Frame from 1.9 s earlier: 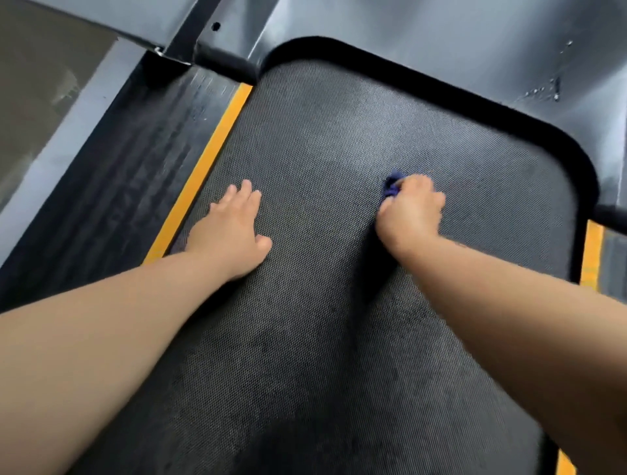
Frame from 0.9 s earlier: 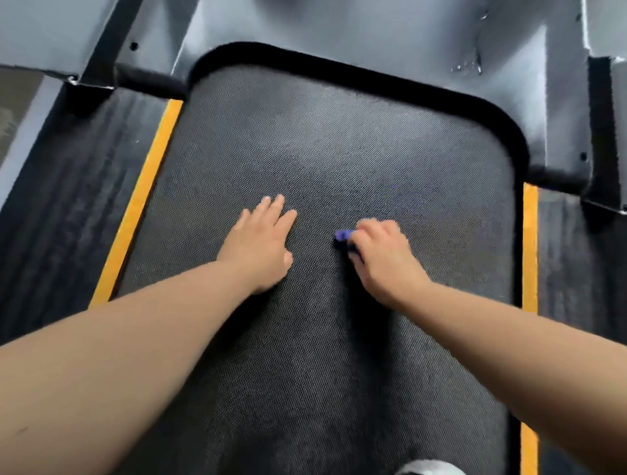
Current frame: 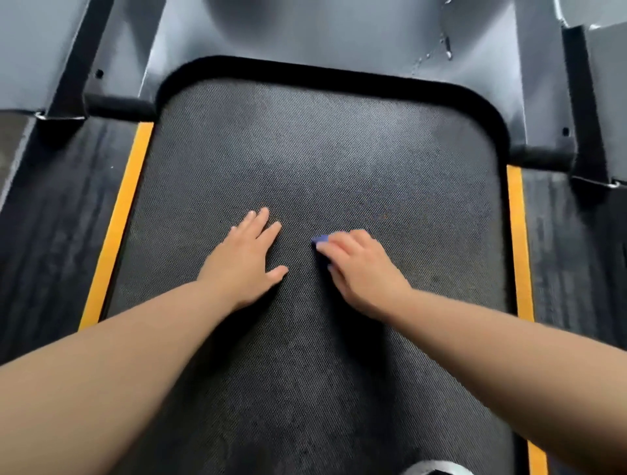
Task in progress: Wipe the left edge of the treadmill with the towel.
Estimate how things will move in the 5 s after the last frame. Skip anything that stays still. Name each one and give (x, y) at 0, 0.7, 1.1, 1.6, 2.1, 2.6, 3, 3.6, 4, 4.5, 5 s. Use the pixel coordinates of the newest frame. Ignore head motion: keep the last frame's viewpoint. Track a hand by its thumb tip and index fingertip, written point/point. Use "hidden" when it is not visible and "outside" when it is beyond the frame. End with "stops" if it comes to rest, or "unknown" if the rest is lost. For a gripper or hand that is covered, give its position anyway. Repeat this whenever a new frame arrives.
blue towel: (321, 241) (394, 189) (301, 191) (237, 176) (162, 193) (128, 241) (137, 212) (242, 247) (343, 285) (382, 320) (440, 366)
left hand: (290, 265)/(279, 216) (272, 274)/(267, 228) (236, 284)/(209, 236) (199, 289)/(160, 250) (201, 301)/(161, 260) (93, 320)/(81, 278) (87, 324)/(80, 280) (240, 280)/(238, 247) (334, 310)/(321, 303) (365, 331)/(369, 325) (428, 362)/(432, 368)
right hand: (331, 265)/(321, 251) (396, 194)/(397, 188) (306, 207)/(307, 189) (243, 183)/(238, 178) (172, 200)/(168, 188) (140, 253)/(124, 244) (159, 228)/(139, 218) (299, 276)/(267, 235) (411, 287)/(416, 237) (461, 317)/(473, 281) (500, 330)/(502, 287)

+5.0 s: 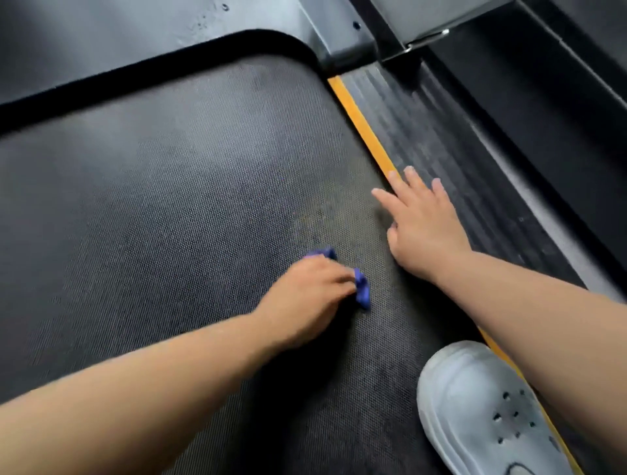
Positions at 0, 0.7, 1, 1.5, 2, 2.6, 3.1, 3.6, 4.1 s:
blue towel: (358, 284) (345, 174) (401, 252) (377, 220) (388, 182) (383, 186) (397, 208) (402, 223) (397, 216)
left hand: (344, 288)/(354, 290) (335, 179)/(341, 181) (380, 280)/(391, 263) (368, 246)/(383, 204) (396, 215)/(396, 203) (375, 190)/(364, 171) (387, 215)/(387, 203) (393, 233)/(395, 223) (390, 222)/(385, 210)
right hand: (393, 223)/(376, 185) (411, 218)/(409, 177) (430, 207)/(433, 179) (430, 211)/(432, 185) (428, 212)/(430, 188) stops

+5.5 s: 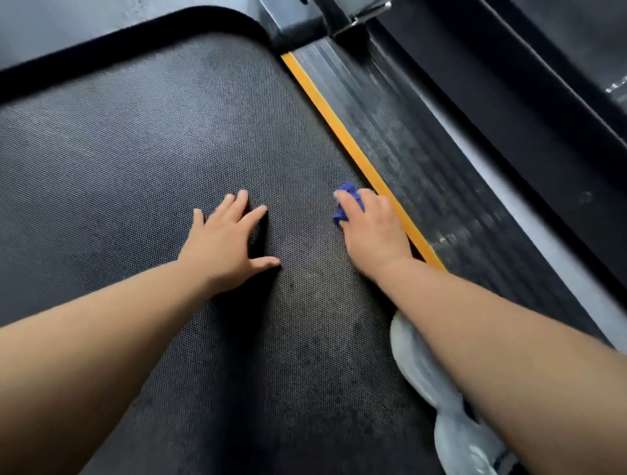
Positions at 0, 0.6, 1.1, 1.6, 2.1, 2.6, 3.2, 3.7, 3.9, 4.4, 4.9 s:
blue towel: (347, 200) (300, 170) (345, 243) (349, 196) (355, 225) (365, 272) (328, 300) (310, 253) (283, 266) (279, 295) (263, 322)
left hand: (279, 260)/(262, 201) (279, 257)/(261, 198) (289, 287)/(267, 213) (274, 310)/(271, 223) (273, 306)/(270, 223) (273, 303)/(229, 256) (274, 302)/(234, 255) (225, 318)/(208, 275) (217, 319)/(208, 274) (199, 310)/(202, 276) (171, 333)/(159, 293)
right hand: (342, 217)/(340, 190) (303, 192)/(297, 167) (311, 280)/(331, 243) (358, 221)/(345, 192) (362, 236)/(363, 209) (369, 288)/(366, 263) (350, 314)/(332, 297) (323, 264)/(308, 249) (293, 270)/(287, 253) (292, 303)/(282, 284) (272, 337)/(259, 313)

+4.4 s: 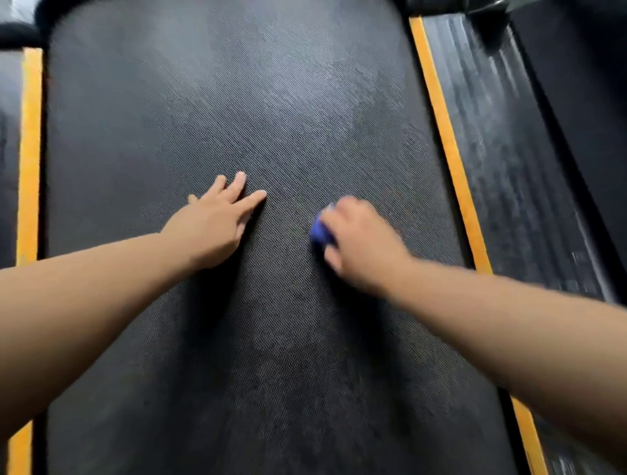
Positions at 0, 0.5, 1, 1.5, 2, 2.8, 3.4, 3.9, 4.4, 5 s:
blue towel: (321, 231) (298, 247) (250, 291) (224, 314) (207, 307) (170, 288) (181, 250) (176, 263) (181, 236) (70, 202)
left hand: (248, 214)/(261, 189) (220, 222)/(222, 186) (182, 281)/(153, 230) (173, 300)/(143, 252) (171, 310)/(129, 258) (166, 320)/(111, 263) (210, 273)/(211, 253) (195, 289)/(193, 276) (185, 255)/(187, 249) (77, 222)/(82, 214)
right hand: (330, 242)/(327, 223) (301, 262)/(298, 239) (268, 307)/(250, 291) (248, 332)/(227, 318) (230, 324)/(206, 312) (183, 297)/(165, 288) (236, 242)/(229, 212) (232, 245)/(229, 218) stops

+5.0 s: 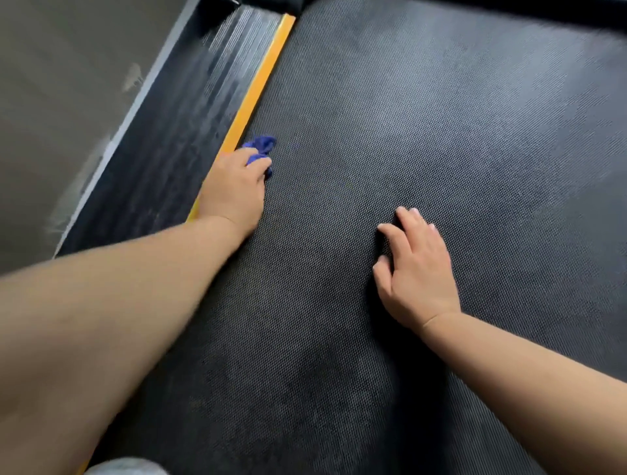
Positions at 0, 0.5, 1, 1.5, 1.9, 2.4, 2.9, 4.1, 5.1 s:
blue towel: (260, 153) (261, 157) (340, 182) (234, 177) (283, 123) (368, 154) (464, 156) (479, 252) (585, 351)
left hand: (258, 173)/(260, 167) (252, 178)/(257, 159) (334, 190)/(342, 158) (176, 221)/(171, 187) (174, 220)/(172, 187) (249, 231)/(256, 207) (349, 248)/(349, 209) (359, 278)/(355, 218) (447, 323)/(468, 281)
right hand: (382, 257)/(384, 228) (382, 257)/(384, 228) (383, 255)/(385, 230) (225, 209)/(233, 179) (296, 138)/(285, 122) (368, 178)/(367, 168) (444, 190)/(455, 184) (495, 291)/(479, 259) (587, 393)/(565, 362)

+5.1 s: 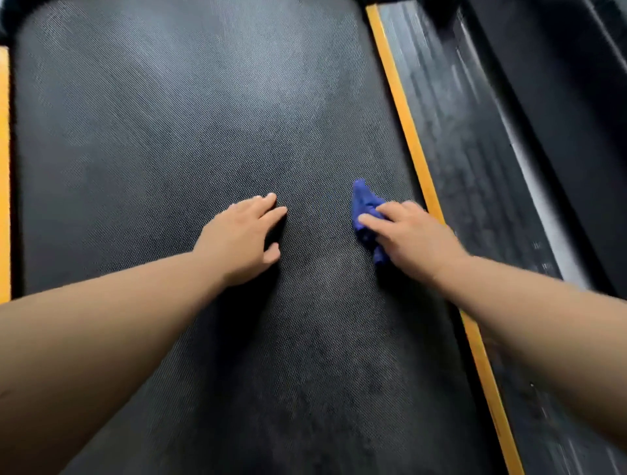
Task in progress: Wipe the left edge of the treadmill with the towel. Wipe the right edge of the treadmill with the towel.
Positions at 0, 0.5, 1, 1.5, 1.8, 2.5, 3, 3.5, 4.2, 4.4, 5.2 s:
blue towel: (368, 214) (393, 203) (408, 234) (410, 266) (359, 333) (365, 279) (349, 281) (297, 292) (307, 280) (256, 305) (228, 326)
left hand: (279, 248)/(282, 209) (281, 246)/(280, 213) (273, 283)/(255, 221) (253, 331)/(247, 255) (249, 354)/(248, 269) (248, 351)/(250, 269) (248, 354)/(251, 269) (249, 354)/(247, 268) (248, 355)/(240, 269) (228, 363)/(227, 271) (237, 361)/(245, 333)
right hand: (377, 240)/(367, 228) (407, 219)/(397, 217) (424, 249)/(410, 227) (423, 279)/(409, 252) (372, 350)/(358, 320) (379, 299)/(373, 273) (364, 305)/(354, 279) (312, 315)/(295, 300) (338, 291)/(324, 268) (276, 326)/(262, 309) (272, 327)/(272, 289)

